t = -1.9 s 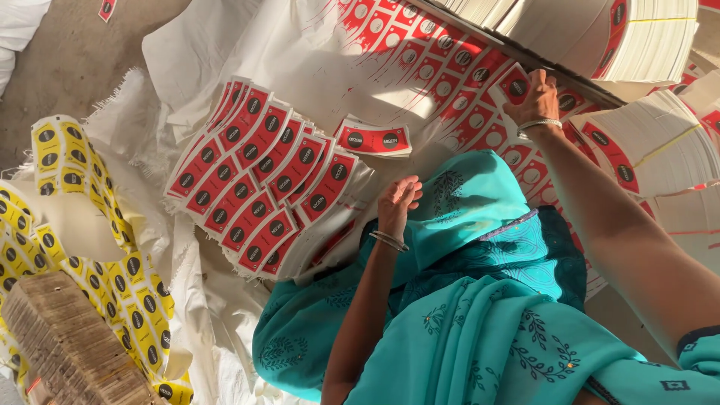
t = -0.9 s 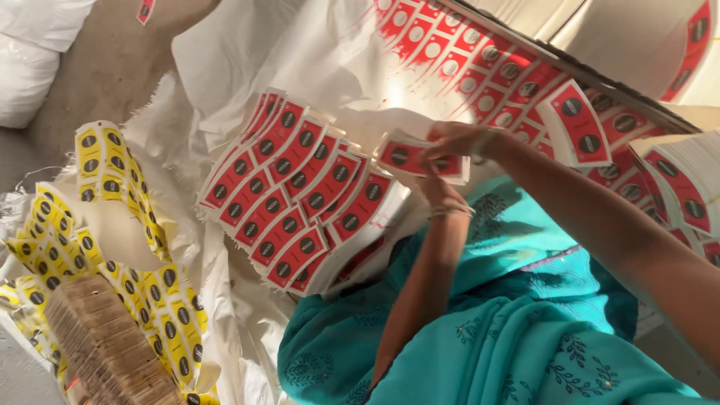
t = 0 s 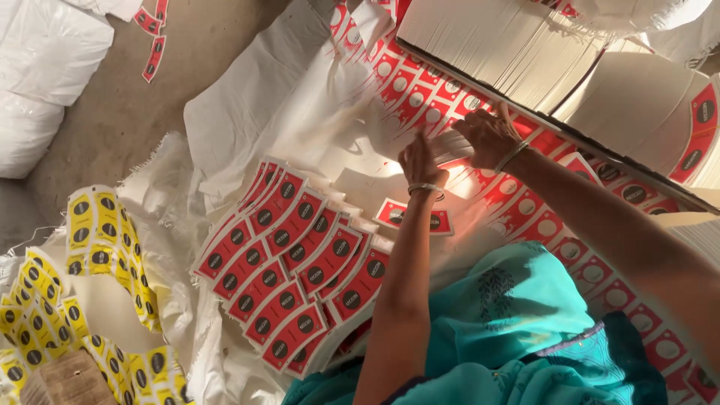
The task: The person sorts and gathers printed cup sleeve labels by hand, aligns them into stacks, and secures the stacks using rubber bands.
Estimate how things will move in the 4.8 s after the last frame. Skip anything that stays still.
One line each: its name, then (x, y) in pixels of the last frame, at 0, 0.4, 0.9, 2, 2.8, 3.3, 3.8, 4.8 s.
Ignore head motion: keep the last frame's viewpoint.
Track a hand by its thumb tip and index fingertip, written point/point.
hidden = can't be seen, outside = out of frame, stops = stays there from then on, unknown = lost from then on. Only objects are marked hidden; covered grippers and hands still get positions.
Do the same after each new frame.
thick stack of red cup sleeve labels: (451, 145) (445, 139) (445, 137) (470, 153) (642, 230) (590, 227) (587, 234) (559, 247)
small stack of red cup sleeve labels: (579, 168) (579, 168) (579, 168) (579, 168) (572, 200) (552, 205) hidden hidden
left hand: (441, 167)/(422, 124) (440, 166)/(419, 123) (454, 153)/(411, 114) (444, 171)/(447, 134) (539, 190)/(543, 208) (541, 202)/(553, 215) (532, 193)/(558, 199) (554, 220)/(557, 217)
right hand: (467, 160)/(453, 125) (474, 151)/(452, 117) (462, 160)/(462, 121) (472, 177)/(491, 126) (630, 234)/(623, 211) (585, 236)/(589, 226) (602, 193)/(602, 189) (594, 202)/(562, 204)

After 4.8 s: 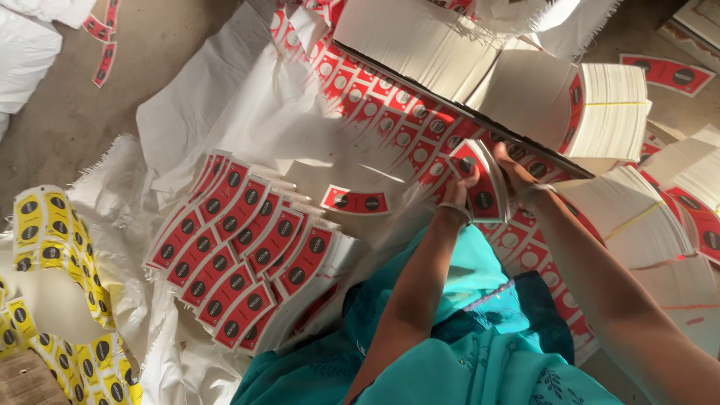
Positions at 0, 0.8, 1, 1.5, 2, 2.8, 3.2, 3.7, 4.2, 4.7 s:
thick stack of red cup sleeve labels: (480, 182) (470, 165) (469, 163) (479, 143) (463, 153) (488, 173) (494, 167) (494, 170) (480, 168) (463, 164)
left hand: (477, 167)/(483, 169) (441, 183)/(441, 180) (445, 178)/(447, 174) (423, 169)/(436, 176) (420, 163)/(433, 162) (463, 181)/(493, 128) (447, 187)/(486, 130) (441, 183)/(486, 134) (450, 197)/(469, 142) (436, 181)/(400, 153)
right hand: (504, 143)/(484, 156) (461, 187)/(476, 124) (463, 188)/(472, 124) (478, 186)/(485, 112) (463, 199)/(465, 129) (471, 209)/(485, 150) (521, 211)/(534, 195) (503, 192)/(527, 175) (472, 207)/(476, 141) (467, 204)/(471, 139)

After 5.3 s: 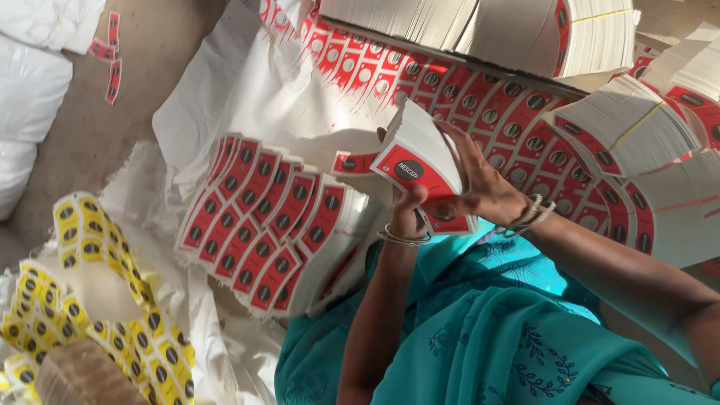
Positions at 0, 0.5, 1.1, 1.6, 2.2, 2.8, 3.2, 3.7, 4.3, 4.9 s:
thick stack of red cup sleeve labels: (425, 169) (419, 242) (404, 270) (407, 266) (310, 313) (379, 283) (373, 243) (451, 162) (510, 139) (491, 163)
yellow-green rubber band: hidden hidden hidden hidden (329, 270) (339, 283) (374, 235) (447, 164) hidden hidden
left hand: (418, 190)/(424, 160) (384, 260)/(416, 227) (363, 282)/(388, 244) (358, 281)/(378, 246) (297, 302)/(310, 260) (345, 289)/(360, 255) (354, 235)/(364, 222) (449, 148)/(461, 137) (331, 257)/(332, 247) (237, 202)/(224, 193)
right hand: (447, 215)/(443, 130) (536, 213)/(554, 154) (574, 167)/(595, 137) (444, 210)/(447, 201) (376, 225)/(366, 226) (349, 285)/(247, 281) (416, 251)/(364, 217) (461, 168)/(440, 133) (471, 145)/(487, 90) (332, 259)/(324, 238)

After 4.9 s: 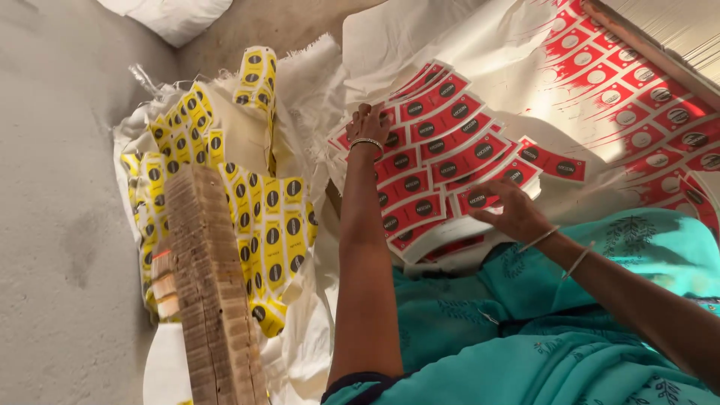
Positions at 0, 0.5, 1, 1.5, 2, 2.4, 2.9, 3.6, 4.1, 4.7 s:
layered die-cut sheets of red labels: (433, 152) (446, 159) (469, 181) (471, 187) (467, 197) (457, 196) (455, 193) (450, 199) (444, 195) (437, 194)
thin stack of red cup sleeve labels: (501, 183) (501, 183) (543, 173) (546, 163) (563, 152) (542, 152) (530, 229) (502, 221) (501, 209) (476, 208)
left hand: (389, 120)/(381, 105) (388, 115)/(379, 112) (387, 144)/(376, 153) (399, 181)/(389, 185) (470, 203)/(459, 178) (497, 197)/(496, 173) (485, 187)/(495, 170) (481, 181)/(488, 177) (474, 171)/(474, 168) (459, 161)/(458, 166)
right hand: (473, 216)/(474, 193) (483, 248)/(474, 247) (493, 230)/(494, 221) (509, 212)/(515, 188) (518, 209)/(517, 202) (551, 163)/(552, 166) (537, 199)/(524, 196) (503, 202)/(505, 193) (511, 193)/(507, 190) (502, 179)/(506, 180)

